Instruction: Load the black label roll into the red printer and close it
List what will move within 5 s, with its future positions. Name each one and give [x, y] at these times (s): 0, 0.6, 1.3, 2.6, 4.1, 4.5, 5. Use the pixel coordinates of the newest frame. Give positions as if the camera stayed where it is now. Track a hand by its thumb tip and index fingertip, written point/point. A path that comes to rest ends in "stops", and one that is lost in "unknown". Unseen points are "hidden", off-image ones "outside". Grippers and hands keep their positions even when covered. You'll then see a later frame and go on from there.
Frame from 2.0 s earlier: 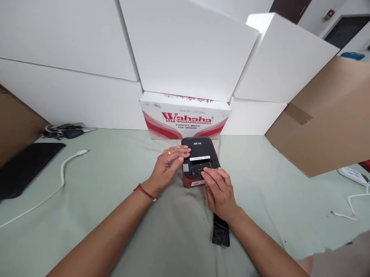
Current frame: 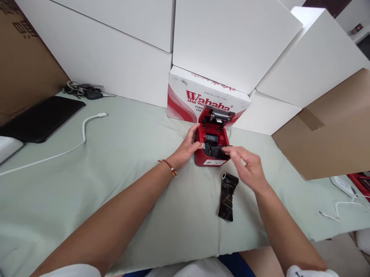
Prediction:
black label roll with shorter tail: [228, 193] [228, 193] [228, 193] [215, 144] [226, 182] stops
black label roll with longer tail: [212, 142] [215, 141] [258, 181] [251, 192] stops
left hand: [204, 145]/[201, 123] [205, 145]/[202, 124] [204, 145]/[203, 123] [204, 145]/[203, 124] [203, 122]/[207, 122] [207, 147]/[210, 139] [203, 146]/[196, 117]
right hand: [230, 152]/[222, 150] [214, 142]/[213, 139] [260, 174]/[260, 173] [215, 138]/[211, 136] [221, 169]/[216, 153] stops

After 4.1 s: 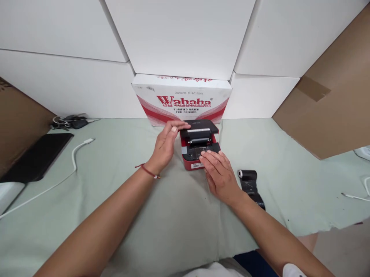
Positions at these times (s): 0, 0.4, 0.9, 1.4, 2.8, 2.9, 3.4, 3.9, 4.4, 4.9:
black label roll with longer tail: [250, 185] [250, 185] [250, 185] [250, 185] [252, 193] [251, 193] [210, 151] [203, 142] [198, 141] [198, 141]
left hand: [175, 126]/[185, 124] [189, 151]/[192, 141] [186, 150]/[176, 120] [188, 148]/[185, 126] [185, 146]/[184, 128] [185, 146]/[184, 128] [187, 146]/[185, 128] [189, 145]/[186, 128] [187, 145]/[184, 129] [170, 102]/[180, 102]
right hand: [209, 170]/[197, 156] [211, 170]/[198, 157] [210, 171]/[198, 156] [208, 138]/[204, 142] [250, 176]/[244, 171] [249, 179]/[242, 173] [212, 139]/[204, 136] [199, 138]/[197, 134] [202, 166]/[195, 154] [206, 166]/[196, 151]

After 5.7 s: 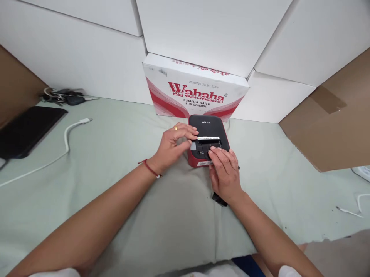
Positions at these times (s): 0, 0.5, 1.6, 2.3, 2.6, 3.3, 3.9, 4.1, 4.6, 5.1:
black label roll with shorter tail: [219, 199] [219, 199] [219, 199] [219, 199] [219, 199] [212, 150] [208, 139] [206, 138] [204, 140] [204, 140]
black label roll with longer tail: hidden hidden [208, 141] [249, 160] [257, 193] [253, 197] stops
left hand: [194, 141]/[197, 143] [193, 145]/[186, 112] [195, 143]/[196, 123] [195, 143]/[197, 123] [193, 143]/[196, 123] [194, 144]/[192, 120] [193, 143]/[193, 121] [192, 142]/[192, 121] [189, 141]/[190, 125] [188, 99]/[198, 101]
right hand: [214, 167]/[207, 150] [214, 167]/[207, 150] [210, 135]/[207, 132] [251, 151]/[251, 146] [253, 173]/[252, 171] [220, 140]/[213, 134] [207, 135]/[205, 132] [203, 133]/[200, 131] [212, 163]/[203, 151] [215, 164]/[205, 152]

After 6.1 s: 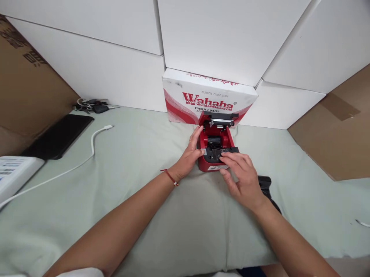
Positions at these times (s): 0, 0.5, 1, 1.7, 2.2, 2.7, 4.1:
black label roll with shorter tail: [214, 145] [217, 145] [224, 162] [238, 200] stops
black label roll with longer tail: [266, 189] [266, 189] [266, 189] [268, 202] [226, 153] [218, 144] hidden
left hand: [204, 151]/[202, 124] [205, 149]/[205, 127] [204, 148]/[204, 126] [203, 148]/[203, 126] [205, 148]/[203, 127] [206, 148]/[204, 126] [205, 146]/[209, 137]
right hand: [224, 167]/[219, 159] [217, 142]/[213, 137] unknown

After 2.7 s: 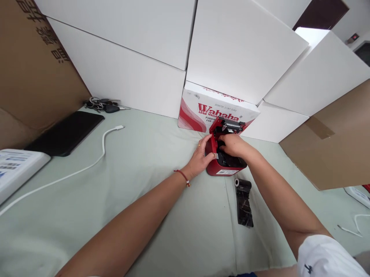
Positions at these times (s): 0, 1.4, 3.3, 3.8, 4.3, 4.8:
red printer with black lid: [226, 152] [236, 151] hidden [227, 148] stops
black label roll with shorter tail: [243, 199] [243, 199] [243, 199] [243, 199] [244, 160] [225, 150]
black label roll with longer tail: [224, 151] hidden [240, 155] [270, 196] stops
left hand: [215, 154]/[213, 134] [217, 152]/[219, 144] unknown
right hand: [222, 146]/[217, 141] [231, 174]/[233, 157] [246, 147]/[240, 144] [254, 176]/[249, 173] [247, 152]/[239, 146] [225, 145]/[221, 141]

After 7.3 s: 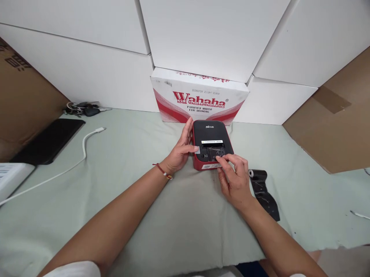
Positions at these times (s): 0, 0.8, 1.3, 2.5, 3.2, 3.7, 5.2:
black label roll with shorter tail: [208, 144] [208, 144] [213, 142] [232, 190] stops
black label roll with longer tail: [262, 192] [262, 192] [262, 192] [262, 190] [214, 152] [209, 142] hidden
left hand: [199, 147]/[194, 116] [201, 149]/[190, 119] [200, 148]/[197, 120] [198, 147]/[199, 122] [198, 146]/[198, 123] [198, 146]/[198, 123] [199, 147]/[203, 143]
right hand: [223, 169]/[215, 156] [222, 166]/[216, 158] [215, 140]/[209, 136] [261, 175]/[251, 170] [217, 139]/[210, 135] [207, 138]/[203, 135] [219, 173]/[209, 160]

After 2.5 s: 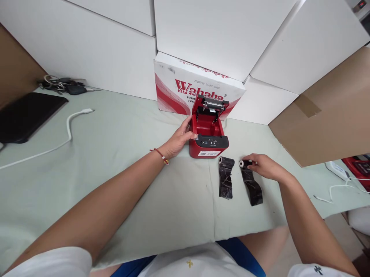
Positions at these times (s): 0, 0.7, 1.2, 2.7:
black label roll with longer tail: [250, 178] [213, 141] [205, 133] hidden
left hand: [197, 135]/[197, 113] [197, 135]/[196, 114] [197, 135]/[196, 114] [199, 135]/[202, 132]
right hand: [250, 165]/[241, 161] [215, 130]/[208, 126] [204, 129]/[200, 126] [215, 160]/[208, 147]

